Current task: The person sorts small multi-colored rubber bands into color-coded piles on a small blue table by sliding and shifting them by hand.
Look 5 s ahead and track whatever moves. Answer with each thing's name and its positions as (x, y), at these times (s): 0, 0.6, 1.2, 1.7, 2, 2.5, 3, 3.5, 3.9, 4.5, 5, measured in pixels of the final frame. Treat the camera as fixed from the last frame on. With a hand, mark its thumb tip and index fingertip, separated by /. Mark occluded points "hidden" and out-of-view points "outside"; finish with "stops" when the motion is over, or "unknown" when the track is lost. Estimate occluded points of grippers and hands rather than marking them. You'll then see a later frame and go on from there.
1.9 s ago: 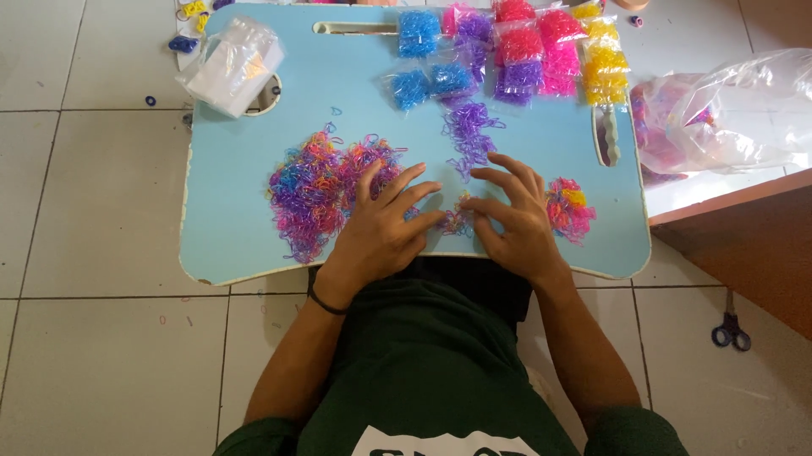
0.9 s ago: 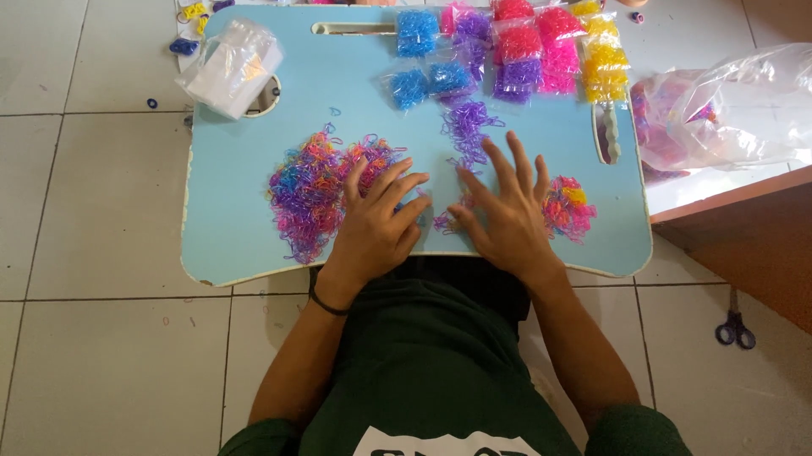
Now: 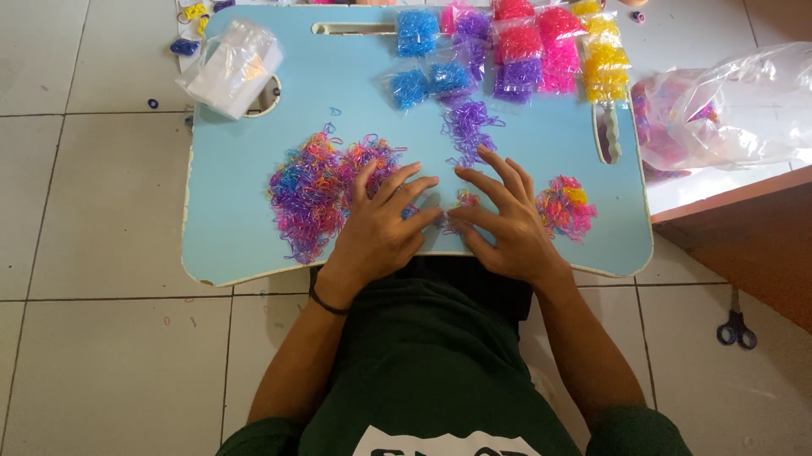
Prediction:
left hand: (415, 217)/(440, 208) (415, 214)/(433, 208) (411, 212)/(430, 204) (409, 214)/(427, 204) (418, 225)/(441, 220) (412, 216)/(439, 188) (414, 215)/(433, 193) (412, 214)/(431, 194) (415, 213)/(432, 193) (409, 209)/(430, 185) (399, 206)/(420, 177)
right hand: (461, 221)/(449, 215) (457, 223)/(448, 217) (460, 220)/(452, 213) (462, 207)/(453, 185) (467, 220)/(450, 218) (450, 217)/(443, 201) (452, 204)/(462, 162) (482, 184)/(467, 182) (498, 166)/(469, 157) (496, 165)/(479, 132) (467, 224)/(475, 182)

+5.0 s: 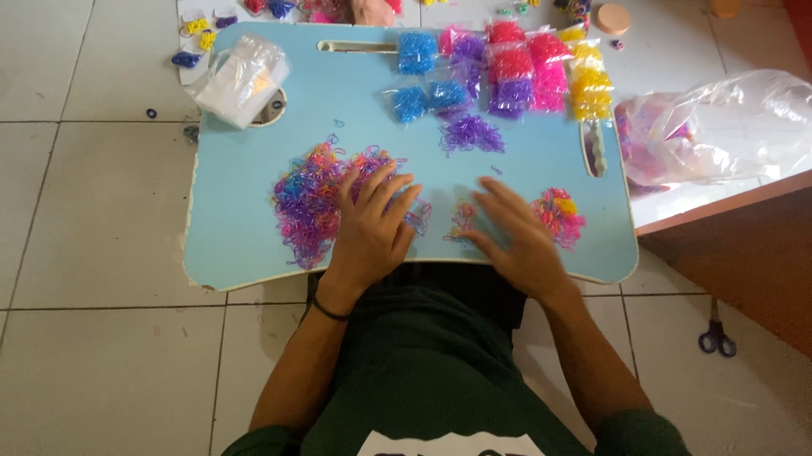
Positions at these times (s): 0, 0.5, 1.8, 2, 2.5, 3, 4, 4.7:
left hand: (400, 213)/(421, 185) (436, 238)/(464, 222) (440, 241)/(463, 214) (435, 234)/(451, 217) (435, 236)/(452, 220) (434, 234)/(458, 208) (429, 220)/(446, 198) (424, 221)/(440, 199)
right hand: (466, 231)/(473, 191) (473, 249)/(468, 233) (476, 236)/(479, 212) (477, 241)/(478, 219) (460, 243)/(462, 228) (462, 238)/(466, 229) (500, 201)/(492, 190) (502, 151)/(482, 138)

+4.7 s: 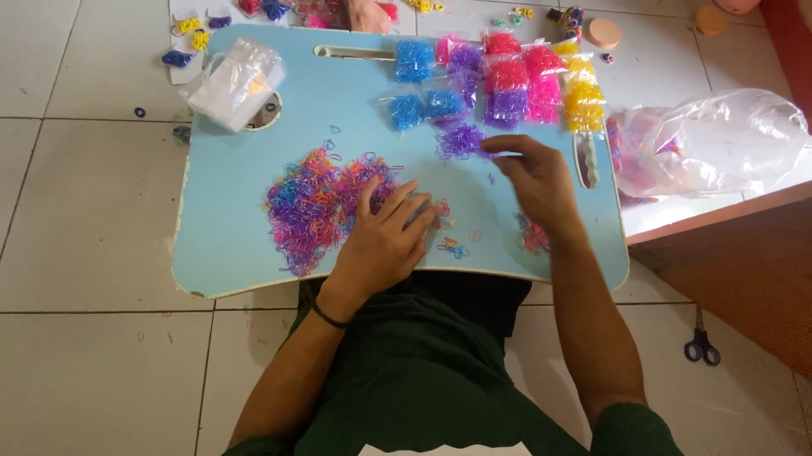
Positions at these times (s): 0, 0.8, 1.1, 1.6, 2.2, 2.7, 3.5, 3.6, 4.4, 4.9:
large pile of multicolored rubber bands: (320, 205) (320, 205) (320, 205) (320, 205) (320, 205) (320, 205) (320, 205) (320, 205) (345, 201) (352, 194)
small cluster of mixed rubber bands: (445, 228) (445, 228) (407, 216) hidden hidden hidden hidden hidden hidden hidden
left hand: (423, 229)/(440, 207) (408, 218)/(431, 190) (389, 207)/(401, 170) (405, 214)/(416, 188) (410, 211)/(417, 183) (402, 212)/(409, 180) (390, 203)/(404, 176) (378, 204)/(389, 181) (379, 239)/(298, 170) (431, 246)/(411, 168)
right hand: (502, 161)/(482, 147) (444, 255)/(457, 196) (399, 239)/(397, 191) (470, 217)/(473, 200) (434, 230)/(439, 198) (512, 199)/(526, 173) (485, 213)/(495, 183) (447, 220)/(451, 185) (417, 231)/(430, 182) (421, 231)/(432, 183)

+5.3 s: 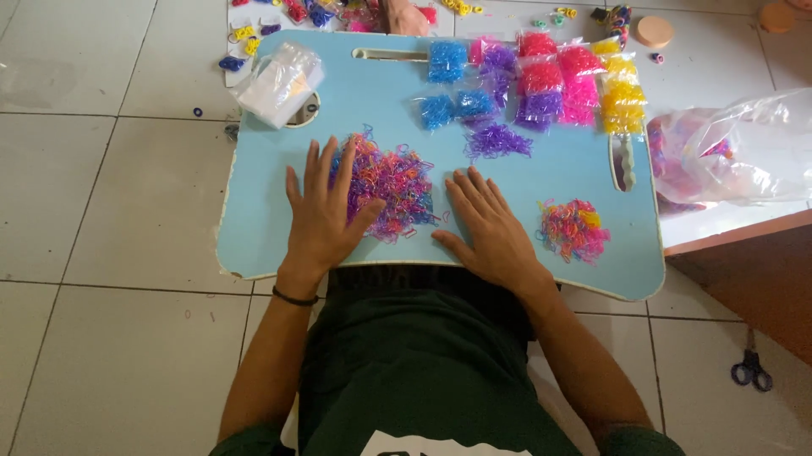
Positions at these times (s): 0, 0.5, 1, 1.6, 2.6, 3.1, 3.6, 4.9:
large pile of multicolored rubber bands: (379, 187) (371, 187) (377, 184) (376, 174) (345, 173) stops
handful of multicolored rubber bands: hidden hidden hidden hidden (425, 202) (433, 217) stops
left hand: (386, 203)/(355, 144) (397, 218)/(399, 174) (412, 224)/(413, 153) (395, 190)/(403, 154) (412, 214)/(418, 196) (419, 214)/(428, 197) (434, 221)/(441, 188) (427, 213)/(435, 181)
right hand: (432, 235)/(446, 180) (397, 222)/(391, 154) (400, 211)/(402, 162) (409, 192)/(404, 168) (432, 225)/(425, 200) (450, 214)/(450, 205) (436, 226)/(440, 190) (432, 222)/(448, 189)

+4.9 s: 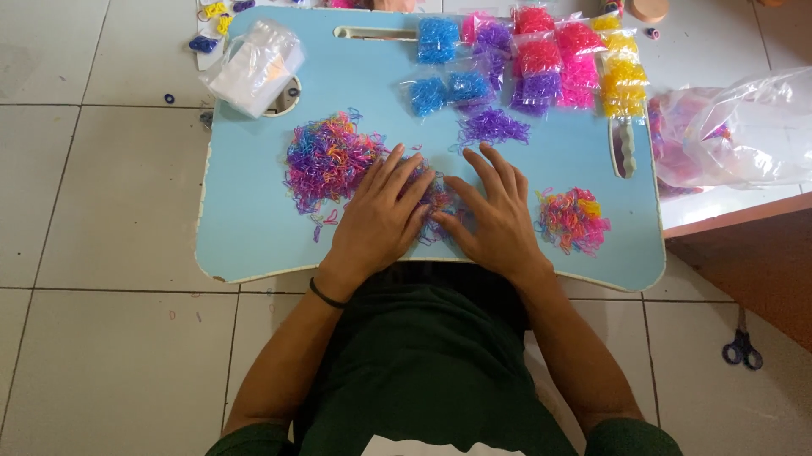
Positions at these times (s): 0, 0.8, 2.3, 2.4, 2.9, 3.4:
left hand: (424, 203)/(433, 169) (427, 206)/(432, 169) (447, 225)/(457, 194) (444, 225)/(453, 190) (443, 229)/(452, 190) (350, 215)/(351, 187)
right hand: (430, 213)/(446, 177) (430, 203)/(454, 161) (462, 220)/(476, 189) (472, 213)/(487, 187) (468, 221)/(477, 190) (474, 230)/(484, 190)

